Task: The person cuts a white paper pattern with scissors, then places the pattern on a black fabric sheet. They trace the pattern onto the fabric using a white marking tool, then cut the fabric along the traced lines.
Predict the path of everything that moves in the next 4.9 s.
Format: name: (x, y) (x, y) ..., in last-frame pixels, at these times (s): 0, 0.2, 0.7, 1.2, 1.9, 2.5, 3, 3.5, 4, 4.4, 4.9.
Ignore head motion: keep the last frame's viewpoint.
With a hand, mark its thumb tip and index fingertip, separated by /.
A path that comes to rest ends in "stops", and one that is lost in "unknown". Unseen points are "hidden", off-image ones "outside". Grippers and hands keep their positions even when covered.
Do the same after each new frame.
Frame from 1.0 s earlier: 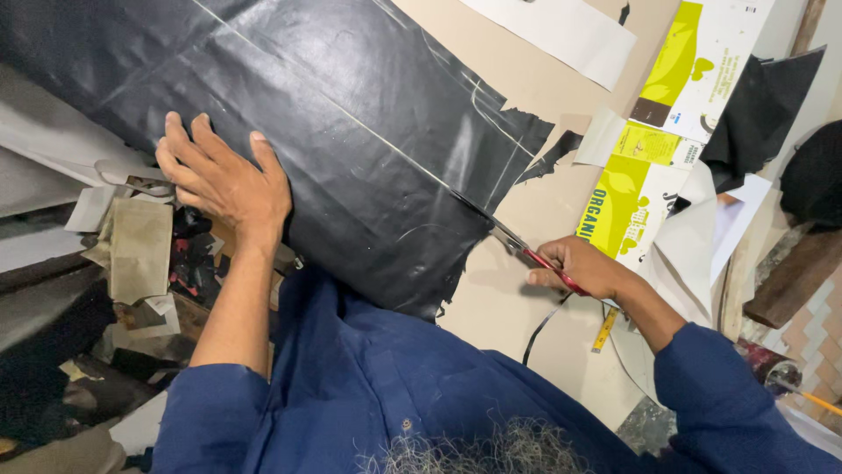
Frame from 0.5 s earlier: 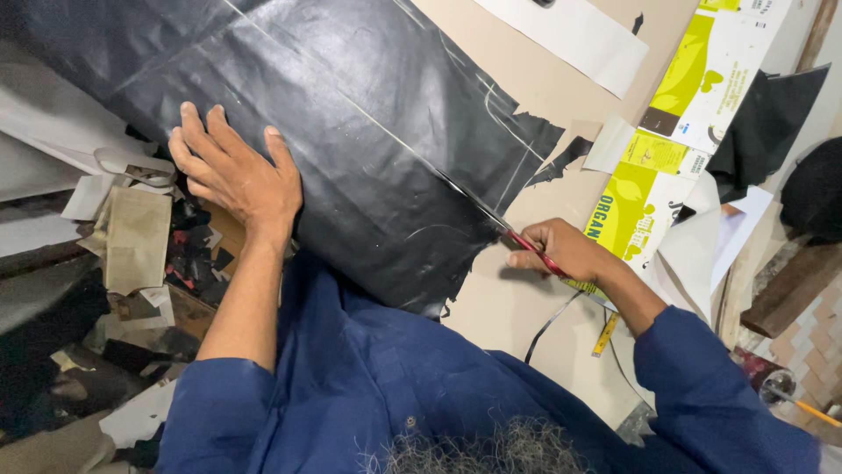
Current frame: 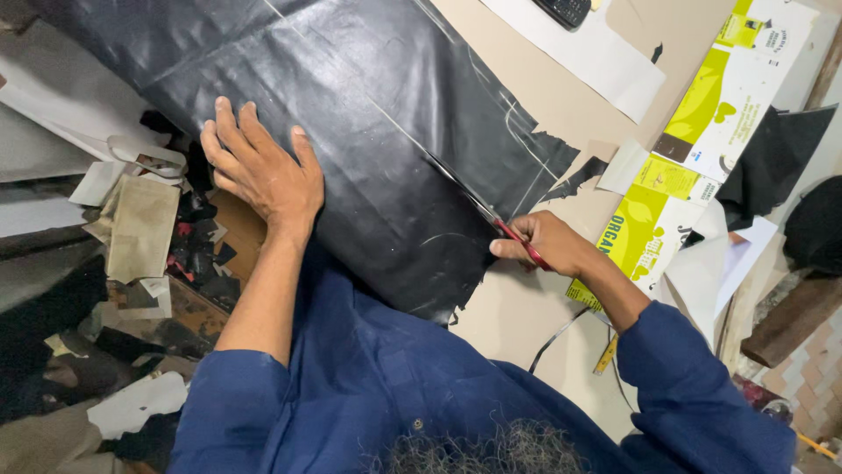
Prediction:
red-handled scissors: (495, 220) (483, 209) (459, 189) (436, 163) (384, 104) (355, 73) (321, 38) (346, 70) (340, 61) (310, 39) (284, 34)
large black fabric sheet with white markings: (368, 138) (362, 138) (352, 140) (344, 126) (329, 115) (315, 101) (272, 75) (280, 77) (285, 88) (288, 101) (309, 37)
left hand: (298, 134)/(246, 105) (297, 133)/(246, 105) (300, 134)/(250, 105) (303, 134)/(254, 106) (304, 131)/(254, 107) (302, 127)/(251, 100) (308, 149)/(264, 112) (240, 82)/(217, 51) outside outside outside
right hand: (493, 253)/(523, 259) (481, 244)/(510, 251) (457, 224)/(493, 230) (432, 198)/(473, 203) (388, 135)/(427, 154) (349, 103)/(396, 120) (324, 80)/(372, 93) (348, 108)/(393, 119) (340, 96)/(381, 109) (306, 66)/(353, 90) (252, 91)/(328, 111)

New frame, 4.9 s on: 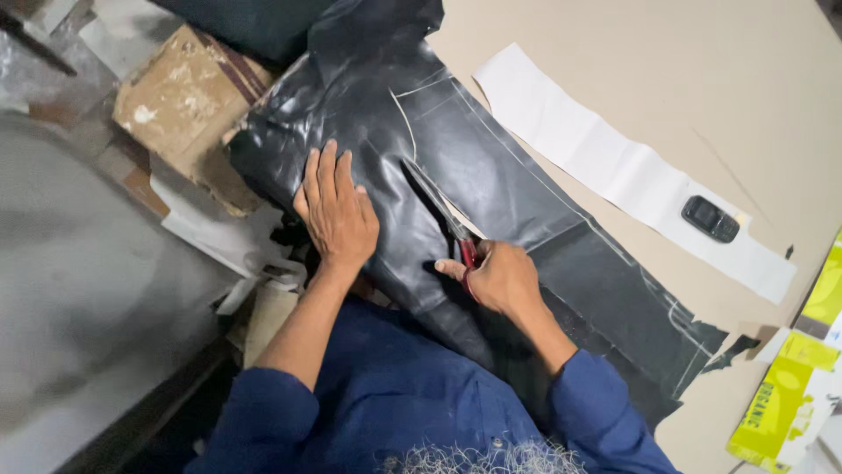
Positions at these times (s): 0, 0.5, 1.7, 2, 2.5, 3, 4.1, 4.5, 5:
red-handled scissors: (459, 232) (426, 228) (452, 190) (460, 184) (507, 241) (555, 148) (535, 116) (518, 112) (519, 119)
large black fabric sheet with white markings: (480, 237) (483, 231) (493, 213) (492, 218) (488, 231) (466, 249) (448, 253) (445, 251) (470, 252)
left hand: (363, 195)/(347, 157) (358, 180)/(351, 130) (373, 136)/(366, 84) (372, 135)/(362, 82) (406, 163)/(402, 129) (467, 204)/(467, 184) (461, 202)/(464, 190) (458, 199)/(462, 185) (475, 197)/(479, 180)
right hand: (434, 272)/(483, 284) (406, 250)/(420, 275) (444, 218)/(466, 236) (449, 218)/(470, 228) (504, 272)/(517, 285) (568, 172)/(586, 182) (561, 148)/(587, 135) (544, 147)/(574, 126) (550, 157)/(574, 131)

